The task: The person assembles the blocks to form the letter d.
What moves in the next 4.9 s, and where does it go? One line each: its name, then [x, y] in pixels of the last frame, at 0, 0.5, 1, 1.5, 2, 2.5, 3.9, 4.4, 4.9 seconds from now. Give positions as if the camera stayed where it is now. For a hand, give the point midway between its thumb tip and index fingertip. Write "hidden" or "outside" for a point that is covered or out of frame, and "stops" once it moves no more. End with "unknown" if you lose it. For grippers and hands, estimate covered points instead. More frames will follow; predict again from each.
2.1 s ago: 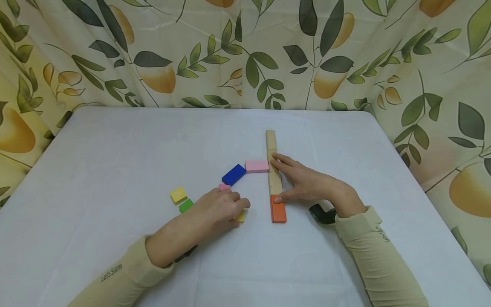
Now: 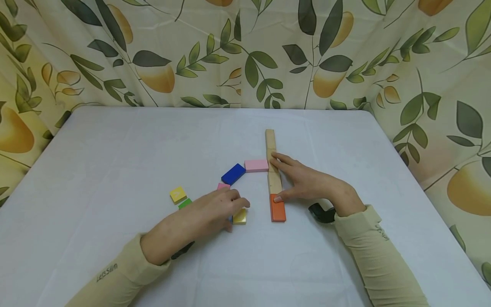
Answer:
yellow square block: [178, 195] [178, 195] [178, 195] [178, 195] [179, 195] [179, 195] [193, 181] [212, 177] [225, 175]
left hand: [249, 217] [230, 189] [210, 183] [199, 187] [194, 198] [193, 197] [207, 183] [228, 181] [241, 178]

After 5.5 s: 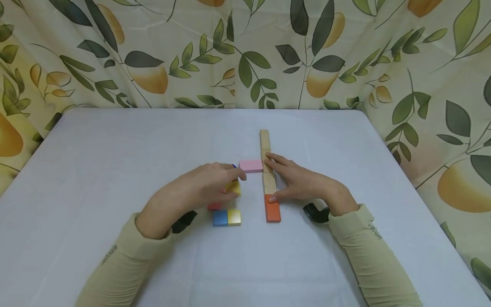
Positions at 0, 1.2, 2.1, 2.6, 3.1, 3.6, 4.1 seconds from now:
yellow square block: [234, 188] [250, 213] [250, 217] stops
left hand: [249, 190] [264, 214] [263, 218] [263, 218] [251, 192] [219, 186] [206, 200]

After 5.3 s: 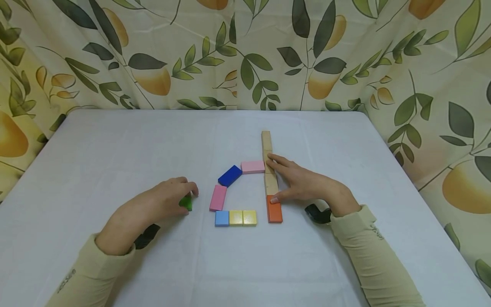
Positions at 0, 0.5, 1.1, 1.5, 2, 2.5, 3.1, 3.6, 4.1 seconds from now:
green square block: [186, 202] [189, 200] [204, 185] [215, 182] [233, 181] [248, 193] [260, 203] [265, 212] [265, 215]
left hand: [202, 206] [204, 202] [219, 188] [231, 189] [248, 186] [263, 195] [274, 205] [279, 211] [281, 213]

